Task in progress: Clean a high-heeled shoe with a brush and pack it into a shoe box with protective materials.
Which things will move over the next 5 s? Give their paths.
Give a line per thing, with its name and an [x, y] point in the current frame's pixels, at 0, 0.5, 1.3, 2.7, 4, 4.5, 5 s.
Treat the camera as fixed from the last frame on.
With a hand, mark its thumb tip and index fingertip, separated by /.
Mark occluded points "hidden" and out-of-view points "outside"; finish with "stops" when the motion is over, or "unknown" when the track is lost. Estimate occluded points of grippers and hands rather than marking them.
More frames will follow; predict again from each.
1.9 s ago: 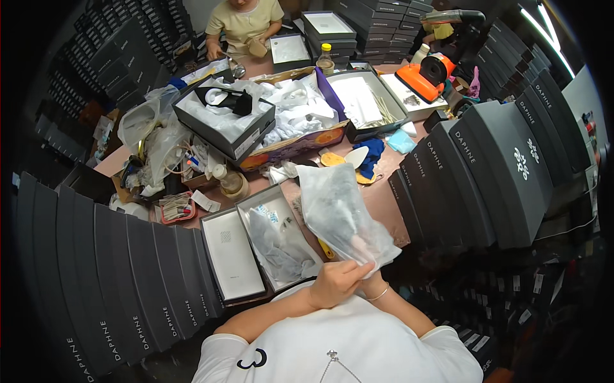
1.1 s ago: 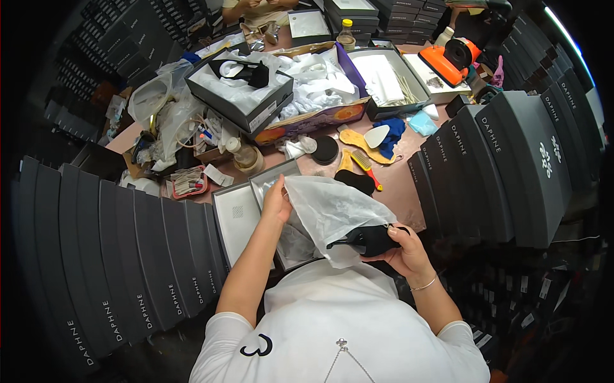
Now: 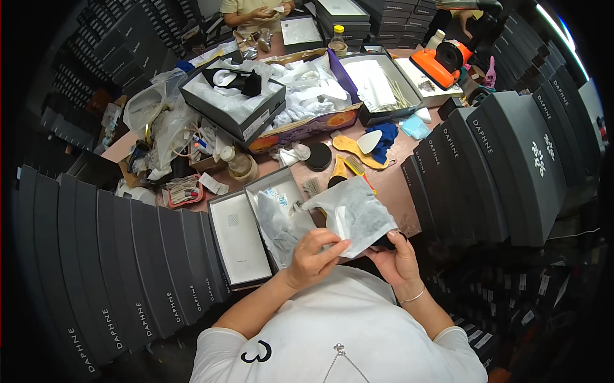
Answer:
black high-heeled shoe: [369, 222] [373, 220] [386, 213] [380, 214] [402, 200] stops
translucent white shoe bag: [353, 216] [365, 210] [382, 205] [371, 207] [400, 195] stops
left hand: [334, 252]/[347, 241] [349, 234]/[338, 212] [337, 229]/[342, 220] [336, 232]/[350, 217] [292, 245]/[294, 254] [293, 256]/[295, 267] [308, 256]/[304, 263]
right hand: [384, 234]/[375, 222] [379, 239]/[373, 224] [386, 235]/[384, 221] [384, 234]/[383, 221] [310, 277]/[317, 273] [311, 252]/[310, 248] [310, 255]/[302, 249]

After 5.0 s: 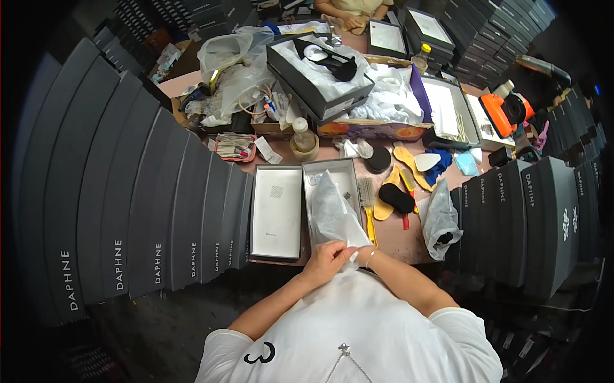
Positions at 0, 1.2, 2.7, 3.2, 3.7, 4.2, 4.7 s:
black high-heeled shoe: [332, 216] [349, 236] [385, 215] [347, 195] [330, 198] [371, 219] [371, 219]
translucent white shoe bag: [335, 215] [309, 219] [381, 209] [347, 195] [326, 198] [346, 224] [348, 229]
left hand: [349, 248]/[341, 254] [266, 183]/[261, 183] [382, 272]/[391, 266] [327, 218]/[335, 213] [300, 238]/[300, 229] [345, 203]/[346, 198] [390, 215]/[389, 218]
right hand: [341, 249]/[334, 241] [382, 230]/[358, 227] [397, 228]/[387, 211] [355, 247]/[358, 221] [329, 231]/[336, 209] [437, 249]/[449, 233] [468, 217]/[467, 212]

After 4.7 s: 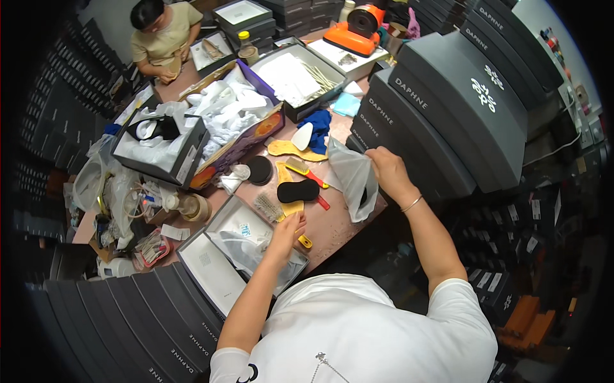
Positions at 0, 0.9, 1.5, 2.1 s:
black high-heeled shoe: [356, 182] [253, 235] [268, 254] hidden
translucent white shoe bag: [353, 178] [251, 233] [265, 254] hidden
gray shoe box lid: [211, 275] [211, 275] [213, 279] [264, 262]
gray shoe box base: [256, 244] [256, 244] [270, 262] [268, 266]
left hand: [296, 216]/[302, 214] [250, 234]/[228, 231] [240, 314]/[240, 309] [250, 283]/[250, 274]
right hand: [370, 162]/[366, 157] [281, 259]/[265, 232] [309, 261]/[296, 235] [274, 253]/[282, 244]

